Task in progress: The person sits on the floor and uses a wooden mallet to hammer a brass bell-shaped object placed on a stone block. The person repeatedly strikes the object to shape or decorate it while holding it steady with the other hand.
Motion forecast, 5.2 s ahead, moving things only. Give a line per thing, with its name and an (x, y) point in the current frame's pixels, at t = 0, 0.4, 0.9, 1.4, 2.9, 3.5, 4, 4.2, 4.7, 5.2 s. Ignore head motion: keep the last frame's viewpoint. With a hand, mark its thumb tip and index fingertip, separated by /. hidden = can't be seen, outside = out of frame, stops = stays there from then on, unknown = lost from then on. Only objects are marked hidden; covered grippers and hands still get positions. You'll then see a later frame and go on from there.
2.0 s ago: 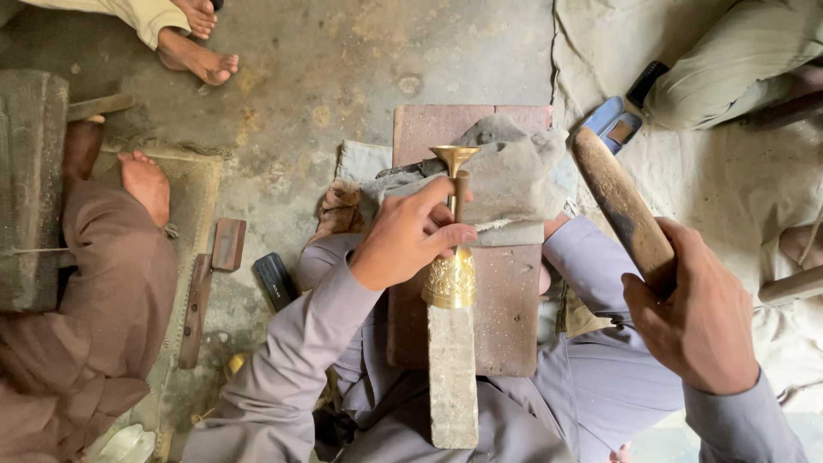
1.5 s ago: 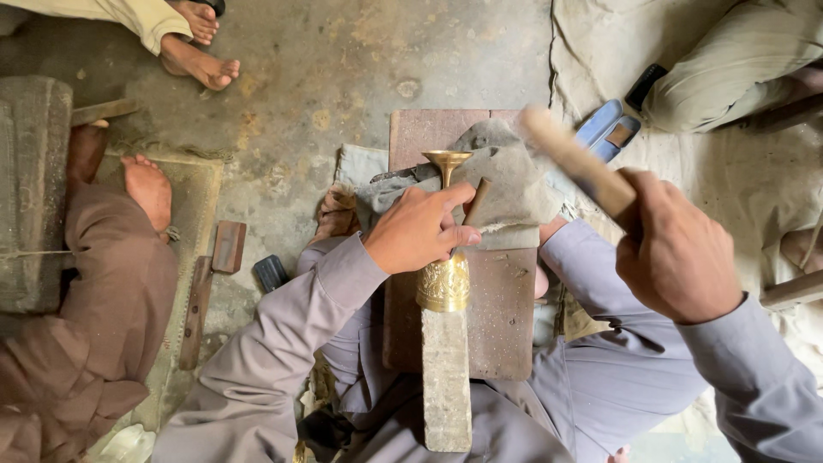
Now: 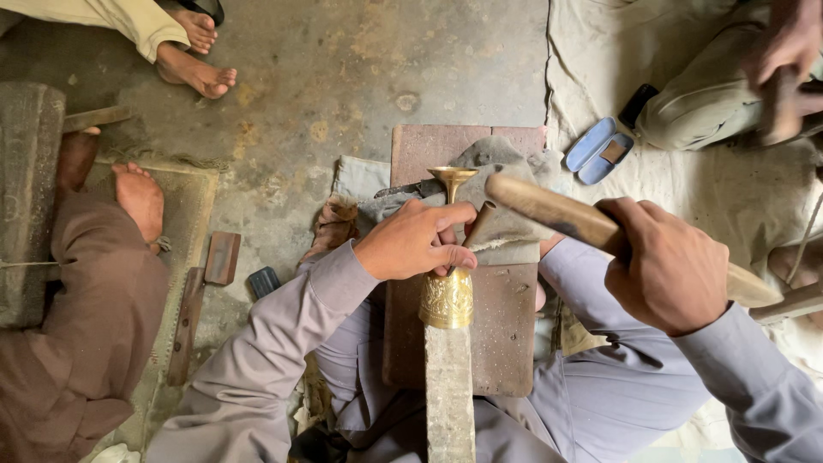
wooden mallet stick: (612, 234) (614, 236) (618, 208) (602, 216) (503, 301) (576, 266) (627, 194) (612, 220) (608, 208) (608, 205)
small metal chisel: (476, 228) (473, 227) (469, 226) (469, 229) (392, 268) (462, 220) (486, 216) stops
engraved brass goblet: (446, 288) (446, 288) (446, 288) (446, 288) (434, 268) (447, 288) stops
left hand: (478, 261)/(471, 225) (473, 259)/(467, 228) (472, 261)/(459, 237) (469, 265)/(456, 241) (407, 287)/(401, 278) (471, 251)/(454, 224) (490, 243)/(480, 205) stops
right hand: (619, 251)/(609, 209) (620, 252)/(604, 207) (627, 250)/(613, 204) (613, 242)/(613, 211) (502, 356)/(471, 294) (549, 305)/(558, 270) (602, 248)/(625, 210) (624, 242)/(614, 194) (616, 242)/(615, 203) (612, 240)/(614, 193)

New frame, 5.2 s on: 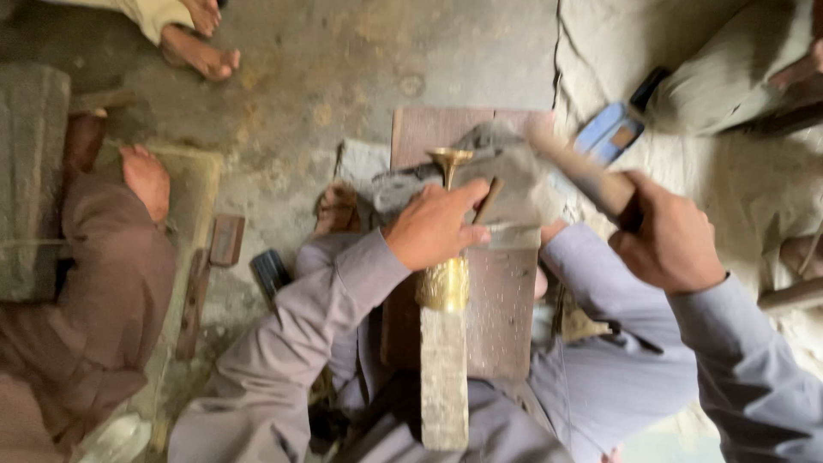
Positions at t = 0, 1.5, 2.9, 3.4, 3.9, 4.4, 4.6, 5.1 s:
wooden mallet stick: (607, 193) (611, 212) (605, 193) (617, 209) (620, 184) (623, 215) (625, 224) (527, 286)
small metal chisel: (485, 206) (483, 205) (476, 204) (475, 205) (474, 206) (471, 208) (469, 210) (406, 248)
left hand: (487, 235)/(478, 196) (483, 236)/(475, 205) (478, 235)/(471, 203) (477, 238)/(469, 209) (478, 242)/(467, 213) (474, 242)/(463, 217) (473, 242)/(463, 217) (418, 264)/(408, 253)
right hand: (611, 228)/(614, 180) (626, 238)/(609, 183) (629, 233)/(616, 190) (636, 230)/(618, 182) (639, 235)/(627, 186) (633, 226)/(621, 183) (632, 228)/(622, 181) (514, 333)/(509, 273)

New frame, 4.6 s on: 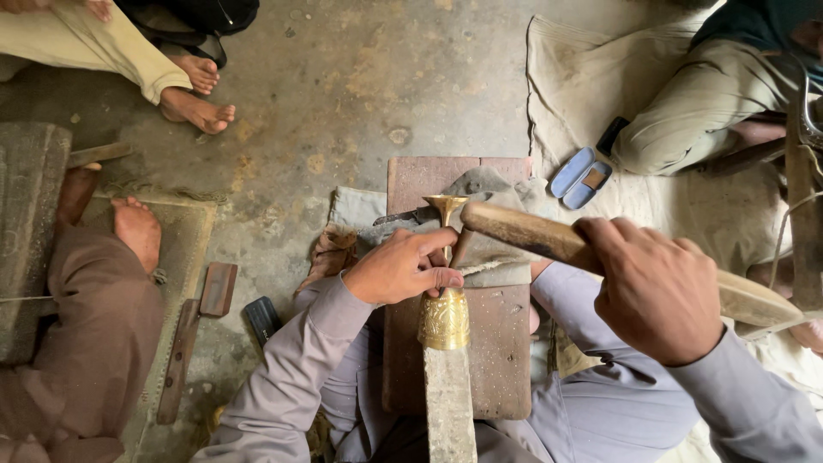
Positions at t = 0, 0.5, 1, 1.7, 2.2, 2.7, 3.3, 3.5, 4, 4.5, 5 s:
wooden mallet stick: (604, 257) (519, 321) (494, 318) (605, 227) (592, 240) (593, 230) (589, 245) (583, 250) (585, 240) (589, 238) (588, 231)
small metal chisel: (459, 250) (400, 289) (404, 278) (469, 237) stops
left hand: (465, 280)/(453, 256) (412, 304)/(401, 293) (420, 300)/(406, 287) (475, 269)/(462, 241) (473, 274)/(460, 243) (472, 274)/(461, 243) (471, 275)/(461, 243) (471, 277)/(460, 245) stops
right hand: (611, 260)/(597, 218) (510, 368)/(501, 308) (486, 349)/(469, 309) (582, 271)/(604, 245) (605, 266)/(600, 225) (605, 271)/(597, 225) (601, 270)/(594, 225) (595, 273)/(587, 230) (596, 275)/(591, 227) (597, 278)/(588, 233) (594, 274)/(594, 225)

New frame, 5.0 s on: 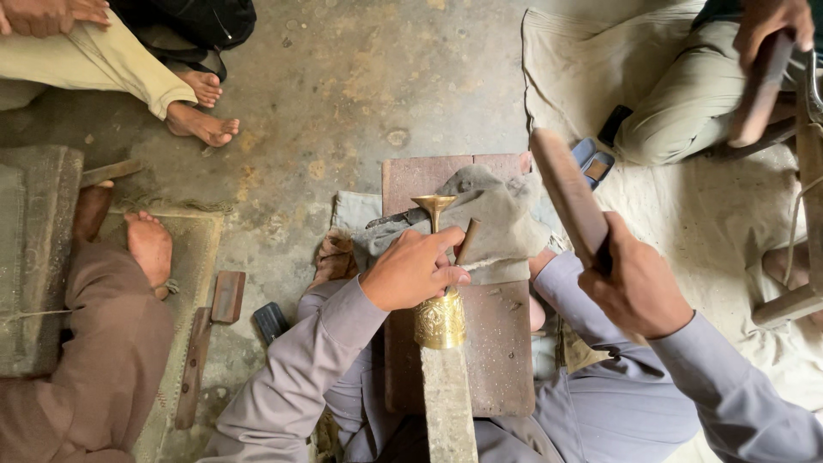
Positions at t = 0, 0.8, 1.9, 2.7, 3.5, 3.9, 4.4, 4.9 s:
wooden mallet stick: (585, 228) (587, 240) (588, 243) (588, 216) (545, 270) (483, 322) (542, 294) (601, 231)
small metal chisel: (465, 244) (464, 244) (460, 245) (455, 247) (408, 281) (386, 300) (427, 257) (475, 243)
engraved brass goblet: (440, 313) (440, 313) (440, 313) (440, 313) (440, 313) (426, 292) (443, 315) (443, 315)
left hand: (467, 277)/(457, 252) (465, 278)/(456, 254) (462, 278)/(452, 259) (457, 281)/(443, 267) (416, 301)/(409, 292) (402, 320)/(397, 302) (444, 281)/(433, 264) (478, 274)/(464, 248)
right hand: (593, 271)/(591, 221) (598, 276)/(587, 226) (598, 260)/(591, 219) (592, 260)/(588, 211) (554, 314)/(551, 272) (483, 361)/(454, 309) (523, 337)/(532, 285) (582, 267)/(594, 227)

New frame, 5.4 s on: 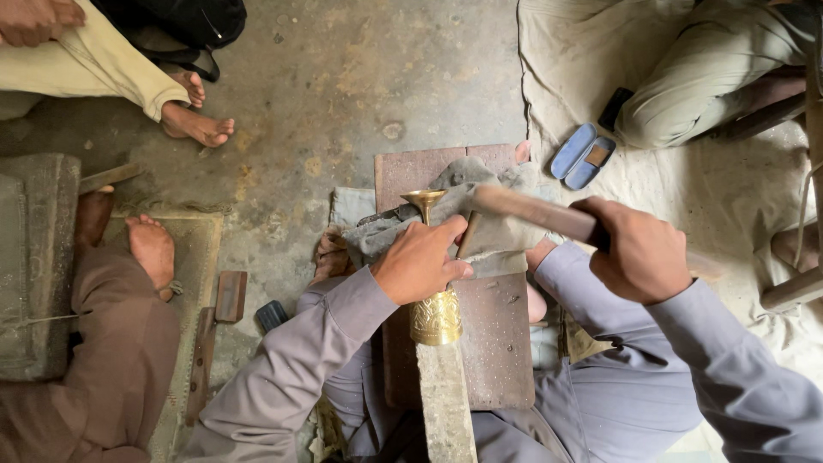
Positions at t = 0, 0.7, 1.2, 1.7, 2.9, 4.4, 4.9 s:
wooden mallet stick: (583, 228) (580, 227) (580, 216) (584, 217) (589, 238) (583, 209) (578, 211)
small metal chisel: (467, 237) (465, 239) (466, 236) (465, 239) (461, 238) (451, 244) (447, 246)
left hand: (471, 271)/(457, 243) (468, 273)/(458, 242) (466, 273)/(457, 244) (465, 274)/(454, 243) (462, 270)/(456, 240) (456, 277)/(448, 256) (452, 280)/(441, 264)

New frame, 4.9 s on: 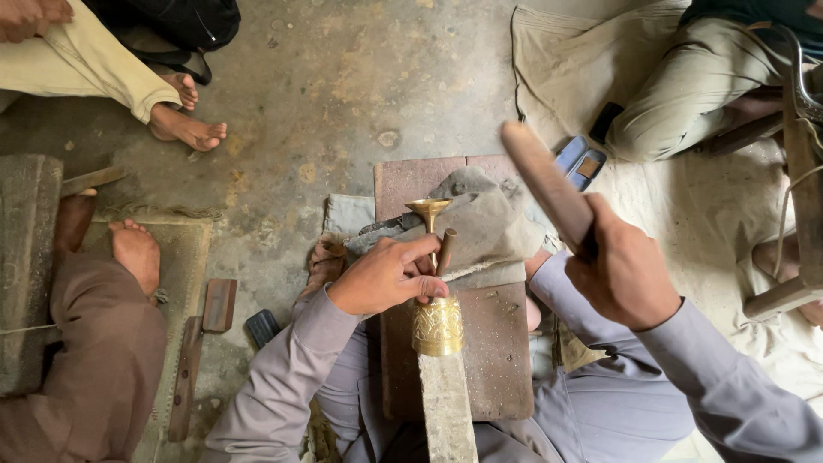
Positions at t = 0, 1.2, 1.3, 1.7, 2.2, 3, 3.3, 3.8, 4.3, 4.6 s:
wooden mallet stick: (575, 221) (517, 306) (499, 326) (499, 323) (592, 251) (585, 222) (568, 240) (571, 226) (567, 241) (576, 246)
small metal chisel: (444, 255) (400, 296) (398, 308) (396, 297) (461, 245) (461, 247) (464, 249) (459, 249) stops
left hand: (448, 289)/(438, 272) (410, 318)/(400, 305) (409, 330)/(398, 316) (410, 319)/(396, 310) (464, 279)/(454, 248) (462, 279)/(458, 246) (463, 282)/(460, 244) (458, 283)/(459, 246) (455, 283)/(451, 252) (455, 285)/(452, 254)
right hand: (589, 254)/(566, 209) (512, 353)/(515, 304) (487, 370)/(481, 316) (497, 359)/(478, 300) (568, 293)/(584, 249) (578, 268)/(592, 217) (585, 272)/(580, 231) (578, 269)/(569, 232) (586, 272)/(574, 230) (587, 274)/(573, 224)

